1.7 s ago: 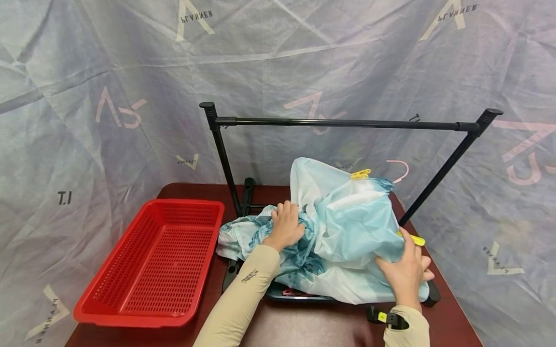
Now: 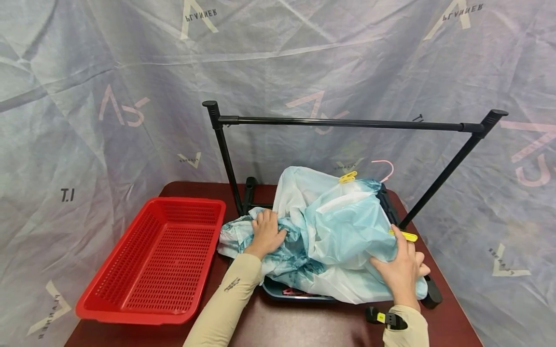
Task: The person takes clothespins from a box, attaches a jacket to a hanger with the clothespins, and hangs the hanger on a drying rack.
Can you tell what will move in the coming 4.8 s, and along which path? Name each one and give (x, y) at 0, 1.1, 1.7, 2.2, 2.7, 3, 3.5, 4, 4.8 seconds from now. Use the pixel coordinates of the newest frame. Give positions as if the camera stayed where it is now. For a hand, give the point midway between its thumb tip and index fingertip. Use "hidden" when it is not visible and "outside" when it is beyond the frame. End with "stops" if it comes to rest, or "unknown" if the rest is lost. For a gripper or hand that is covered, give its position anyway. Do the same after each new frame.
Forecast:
pink hanger: (381, 182) (378, 182) (370, 181) (366, 180) (362, 179) (360, 179) (356, 178) (351, 176) (350, 167)
yellow clothespin: (406, 235) (398, 235) (397, 235) (395, 234) (394, 232) (393, 232) (392, 229) (389, 225) (387, 219)
yellow clothespin: (348, 177) (344, 179) (336, 181) (333, 181) (330, 181) (329, 182) (325, 183) (322, 182) (318, 173)
left hand: (281, 227) (277, 231) (276, 232) (274, 233) (272, 233) (272, 233) (271, 234) (270, 234) (270, 228)
right hand: (383, 243) (394, 243) (398, 238) (397, 233) (395, 231) (395, 232) (394, 229) (390, 224) (390, 218)

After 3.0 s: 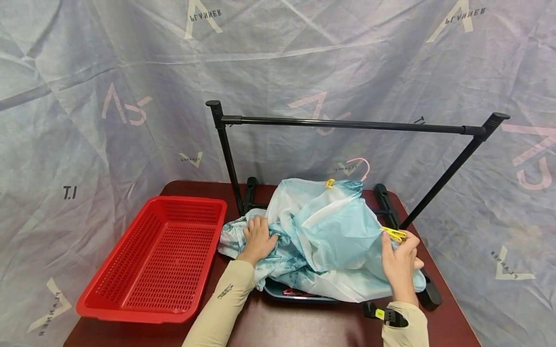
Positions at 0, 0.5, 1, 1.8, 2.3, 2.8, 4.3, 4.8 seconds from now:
light blue and white jacket: (318, 241) (318, 241) (318, 239) (318, 234) (318, 229) (318, 224) (319, 216) (319, 215)
pink hanger: (361, 180) (358, 179) (352, 177) (351, 168) (352, 160) (356, 152) (356, 139) (355, 137)
yellow clothespin: (394, 233) (392, 231) (390, 227) (388, 220) (389, 214) (392, 209) (391, 196) (389, 194)
yellow clothespin: (330, 183) (326, 184) (323, 183) (320, 174) (320, 167) (322, 159) (322, 147) (322, 145)
left hand: (272, 234) (271, 234) (270, 234) (271, 228) (270, 226) stops
right hand: (396, 233) (395, 230) (391, 226) (391, 220) (392, 214) (395, 209) (392, 196) (391, 193)

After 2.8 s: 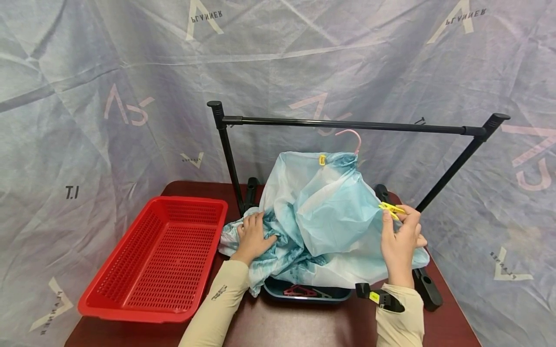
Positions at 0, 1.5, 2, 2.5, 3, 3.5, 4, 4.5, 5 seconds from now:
pink hanger: (356, 152) (356, 139) (355, 137) (355, 138) (355, 137) (353, 138) (351, 139) stops
yellow clothespin: (392, 209) (391, 197) (389, 194) (388, 194) (388, 194) (387, 194) (384, 194) stops
yellow clothespin: (322, 159) (323, 147) (323, 145) (322, 145) (322, 145) (321, 146) stops
left hand: (270, 224) (270, 223) (269, 222) (257, 209) (246, 196) stops
right hand: (395, 209) (393, 196) (391, 193) (390, 194) (390, 193) (389, 192) (386, 193) stops

